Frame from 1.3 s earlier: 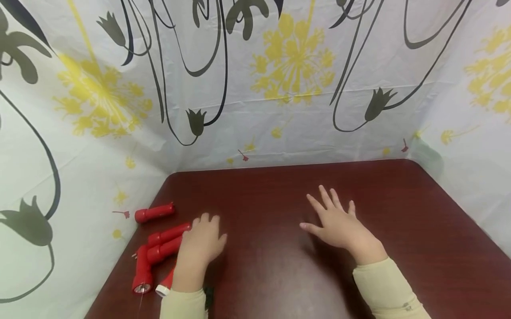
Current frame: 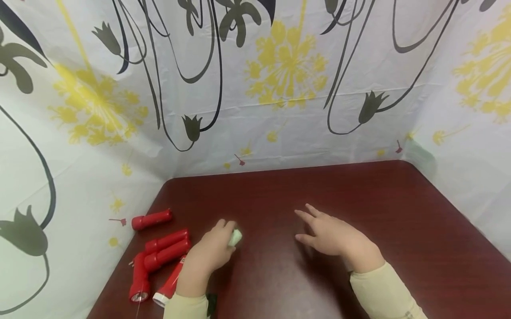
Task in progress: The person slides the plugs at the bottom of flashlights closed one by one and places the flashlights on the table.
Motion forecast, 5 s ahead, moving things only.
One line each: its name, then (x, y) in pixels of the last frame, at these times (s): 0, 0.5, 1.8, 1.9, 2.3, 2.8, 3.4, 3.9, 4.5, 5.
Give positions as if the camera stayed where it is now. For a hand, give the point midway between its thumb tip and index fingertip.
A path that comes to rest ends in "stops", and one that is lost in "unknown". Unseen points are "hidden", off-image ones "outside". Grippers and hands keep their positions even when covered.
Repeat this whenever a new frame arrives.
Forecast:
pale green flashlight: (224, 248) (239, 227) (255, 227) (254, 227) (255, 228) (256, 231) (255, 229) (249, 225) (234, 216) (227, 198)
left hand: (240, 241) (257, 224) (280, 226) (278, 227) (277, 227) (279, 232) (277, 227) (265, 216) (242, 202) (234, 189)
right hand: (300, 224) (292, 219) (282, 224) (281, 224) (282, 225) (289, 226) (289, 227) (294, 234) (303, 235) (305, 240)

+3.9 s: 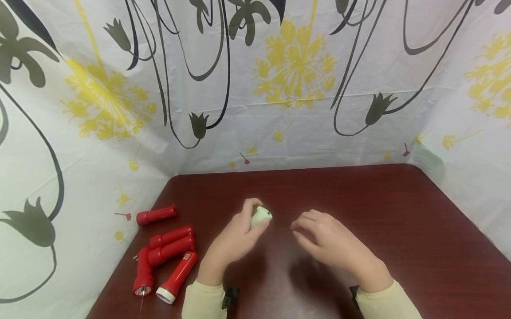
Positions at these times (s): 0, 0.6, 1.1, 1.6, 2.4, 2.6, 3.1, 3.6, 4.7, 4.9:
pale green flashlight: (254, 223) (239, 214) (232, 196) (237, 197) (236, 197) stops
left hand: (271, 215) (247, 201) (238, 188) (245, 190) (242, 192) (242, 191) (253, 185) (266, 228) (192, 269) (193, 272)
right hand: (299, 233) (308, 235) (310, 240) (313, 243) (311, 243) (310, 242) (314, 233) (329, 233) (313, 241) (313, 241)

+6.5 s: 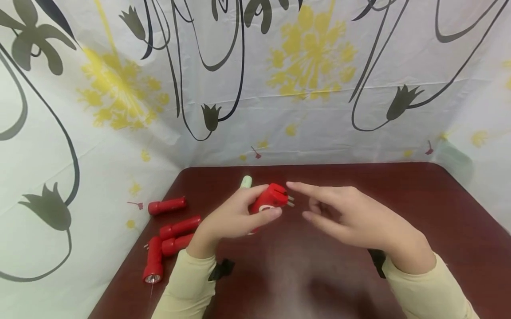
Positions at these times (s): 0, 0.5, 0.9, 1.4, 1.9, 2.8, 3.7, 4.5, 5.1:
red flashlight with white rim and logo: (265, 205) (266, 203) (272, 203) (263, 202) (265, 202) (274, 204) (282, 213) (269, 184) (264, 192)
left hand: (284, 210) (289, 196) (294, 200) (289, 195) (291, 197) (299, 204) (308, 209) (279, 176) (272, 184)
right hand: (303, 204) (303, 206) (310, 206) (299, 200) (297, 201) (308, 212) (307, 204) (318, 229) (324, 234)

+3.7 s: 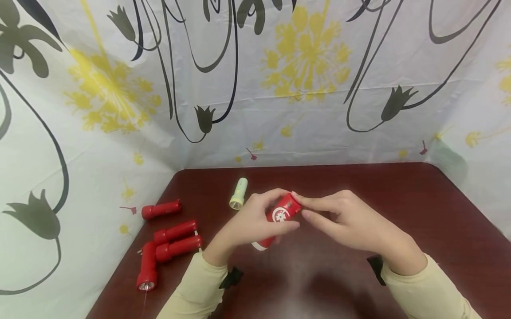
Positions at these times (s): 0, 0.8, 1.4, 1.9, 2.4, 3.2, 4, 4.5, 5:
red flashlight with white rim and logo: (276, 220) (264, 188) (259, 195) stops
left hand: (303, 213) (274, 178) (267, 186) (266, 188) (263, 184) (252, 221) (246, 235) (196, 245) (194, 253)
right hand: (302, 209) (314, 233) (320, 238) (318, 239) (317, 237) (336, 235) (335, 241) (334, 244) (331, 251)

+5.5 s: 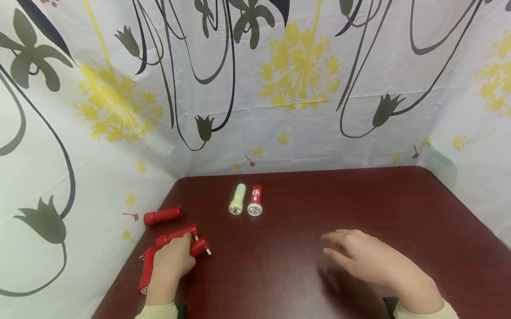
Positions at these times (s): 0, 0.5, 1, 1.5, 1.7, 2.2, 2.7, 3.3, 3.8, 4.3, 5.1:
plain red flashlight: (188, 254) (232, 247) (253, 247) (262, 251) (267, 257) (271, 265) (269, 263) (267, 246) (266, 206) (272, 188) (275, 200)
left hand: (198, 252) (250, 242) (271, 246) (278, 252) (282, 260) (288, 269) (286, 264) (285, 244) (276, 194) (280, 181) (283, 190)
right hand: (325, 247) (316, 242) (309, 258) (302, 261) (303, 271) (300, 276) (300, 270) (313, 251) (315, 256) (316, 256) (319, 263)

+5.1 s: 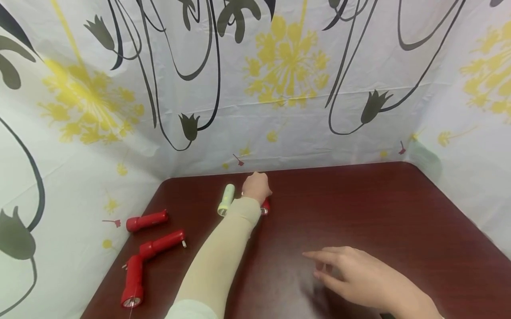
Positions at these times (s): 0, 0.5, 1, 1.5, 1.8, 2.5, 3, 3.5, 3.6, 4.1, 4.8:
plain red flashlight: (133, 282) (133, 282) (133, 282) (133, 282) (133, 282) (133, 282) (133, 282) (133, 285) (133, 286) (129, 278) (167, 242)
left hand: (273, 189) (272, 187) (264, 185) (255, 213) (255, 238) (253, 246) (230, 241) (152, 258) (148, 261) (135, 268) (181, 219)
right hand: (311, 267) (312, 267) (313, 255) (316, 249) (315, 251) (321, 256) (319, 260) (299, 278) (295, 283) (296, 283) (302, 266)

